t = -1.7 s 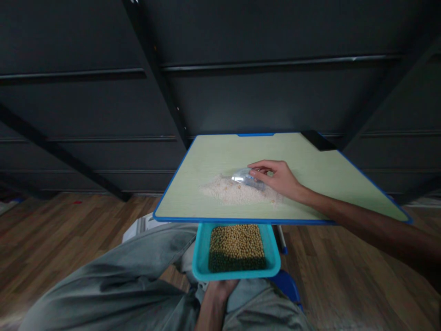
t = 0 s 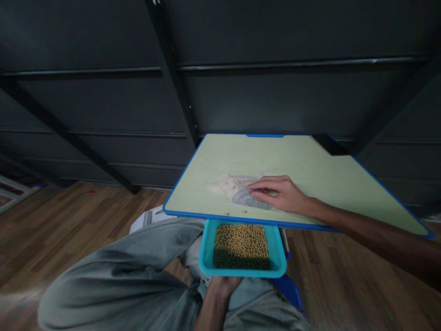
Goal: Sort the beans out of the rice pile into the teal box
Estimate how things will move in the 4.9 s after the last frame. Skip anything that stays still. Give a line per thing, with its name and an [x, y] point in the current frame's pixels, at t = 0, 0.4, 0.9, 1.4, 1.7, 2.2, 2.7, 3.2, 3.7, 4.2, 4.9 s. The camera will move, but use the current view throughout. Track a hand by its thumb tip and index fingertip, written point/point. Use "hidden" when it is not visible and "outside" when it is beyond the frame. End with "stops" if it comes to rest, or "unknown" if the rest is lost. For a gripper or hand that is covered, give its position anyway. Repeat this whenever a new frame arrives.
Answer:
teal plastic box of beans: [243, 248] [245, 247] [244, 248] [244, 247] [243, 247] [244, 247] [243, 247] [244, 247] [244, 247] [239, 245] [227, 240]
clear plastic protractor: [250, 198] [248, 208] [249, 204] [250, 190] [250, 188] [246, 193] [244, 201] [243, 209] [244, 211] [241, 210] [215, 205]
left hand: [228, 246]/[231, 237] [229, 245]/[233, 240] [230, 246]/[233, 241] [229, 246]/[232, 236] [231, 246]/[233, 239] [230, 245]/[234, 233] [231, 244]/[235, 238] [230, 243]/[235, 236] [232, 244]/[237, 235] [228, 246]/[229, 240] [212, 242]/[214, 236]
right hand: [256, 195]/[246, 190] [255, 206]/[243, 201] [255, 201]/[245, 197] [257, 190]/[248, 186] [257, 188]/[249, 183] [254, 193]/[244, 187] [254, 201]/[243, 197] [254, 209]/[241, 205] [255, 211]/[242, 207] [254, 208]/[242, 204] [222, 200]/[214, 198]

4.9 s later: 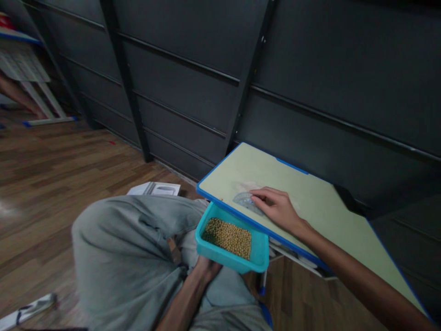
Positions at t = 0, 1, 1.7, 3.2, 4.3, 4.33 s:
clear plastic protractor: [247, 201] [269, 183] [265, 188] [262, 198] [258, 202] [258, 202]
right hand: [256, 200]/[250, 195] [274, 180]/[270, 176] [268, 185]/[260, 181] [267, 195]/[259, 190] [264, 202]/[257, 195] [264, 202]/[256, 195]

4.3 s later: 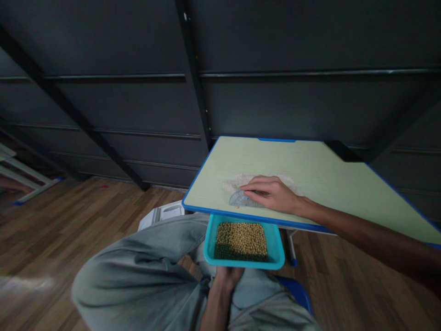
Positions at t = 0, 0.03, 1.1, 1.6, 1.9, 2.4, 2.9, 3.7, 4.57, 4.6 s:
teal plastic box of beans: [244, 241] [244, 241] [244, 241] [244, 241] [243, 241] [243, 241] [243, 241] [248, 244] [253, 251] [253, 251]
clear plastic protractor: [243, 199] [243, 199] [242, 204] [244, 197] [251, 178] [252, 175] [247, 185] [272, 195] [269, 205] [269, 206]
left hand: [230, 241]/[232, 231] [230, 240]/[233, 231] [229, 240]/[232, 229] [231, 240]/[232, 228] [231, 239]/[233, 228] [231, 240]/[234, 230] [231, 241]/[233, 230] [241, 241]/[246, 233] [242, 247]/[247, 244] [242, 246]/[247, 244]
right hand: [249, 195]/[239, 192] [249, 196]/[239, 192] [248, 201]/[238, 197] [248, 195]/[239, 191] [256, 175]/[250, 172] [258, 172]/[252, 169] [254, 181]/[246, 178] [278, 195]/[269, 188] [276, 203]/[267, 198] [276, 205]/[267, 200]

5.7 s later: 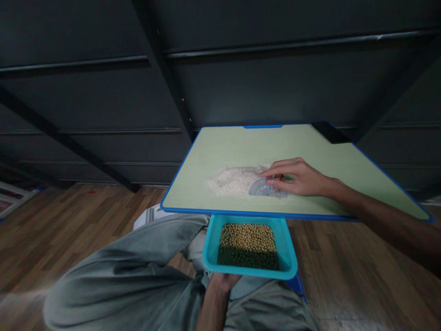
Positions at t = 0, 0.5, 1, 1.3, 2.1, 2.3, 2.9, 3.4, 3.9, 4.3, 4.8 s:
clear plastic protractor: [265, 188] [264, 184] [262, 188] [262, 192] [265, 197] [265, 198] [265, 203] [260, 185] [263, 172] [260, 174] [266, 170]
right hand: [272, 184]/[261, 177] [270, 181]/[260, 175] [269, 186]/[259, 181] [269, 189]/[259, 186] [271, 195]/[260, 190] [271, 195]/[260, 189] [271, 200]/[259, 195] [268, 184]/[258, 182] [269, 173]/[260, 171] [268, 176]/[259, 173] [272, 166]/[262, 165]

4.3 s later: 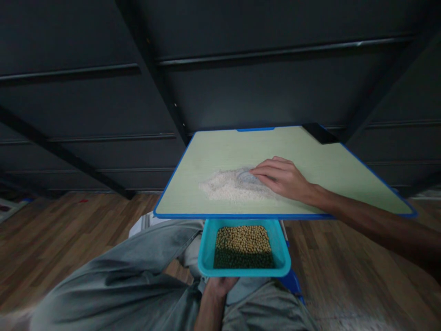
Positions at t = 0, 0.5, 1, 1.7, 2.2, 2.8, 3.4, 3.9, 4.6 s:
clear plastic protractor: [252, 177] [258, 172] [256, 181] [257, 188] [258, 193] [255, 196] [254, 204] [247, 205] [251, 170]
left hand: [228, 252]/[227, 248] [227, 251]/[228, 242] [227, 251]/[228, 241] [227, 251]/[227, 243] [227, 250]/[229, 244] [226, 248]/[229, 238] stops
right hand: [260, 178]/[250, 176] [263, 169]/[254, 168] [260, 172]/[253, 172] [259, 180]/[251, 180] [258, 185]/[251, 185] [258, 191]/[251, 189] [257, 198]/[250, 196] [250, 202]/[241, 200] [257, 168]/[249, 164]

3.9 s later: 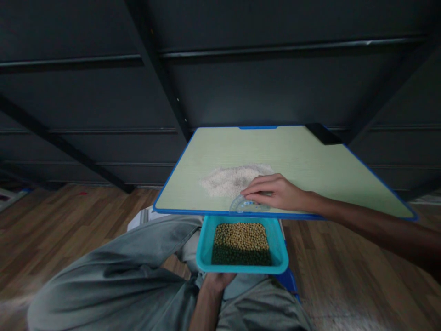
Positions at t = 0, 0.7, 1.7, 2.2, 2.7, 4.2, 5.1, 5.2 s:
clear plastic protractor: [248, 203] [252, 168] [239, 171] [240, 158] [235, 169] [240, 186] [242, 202] [242, 202]
right hand: [251, 200]/[242, 198] [259, 166]/[251, 162] [243, 167]/[235, 165] [242, 153]/[236, 153] [237, 164]/[232, 165] [245, 180]/[237, 178] [246, 197]/[238, 196] [246, 198]/[238, 197]

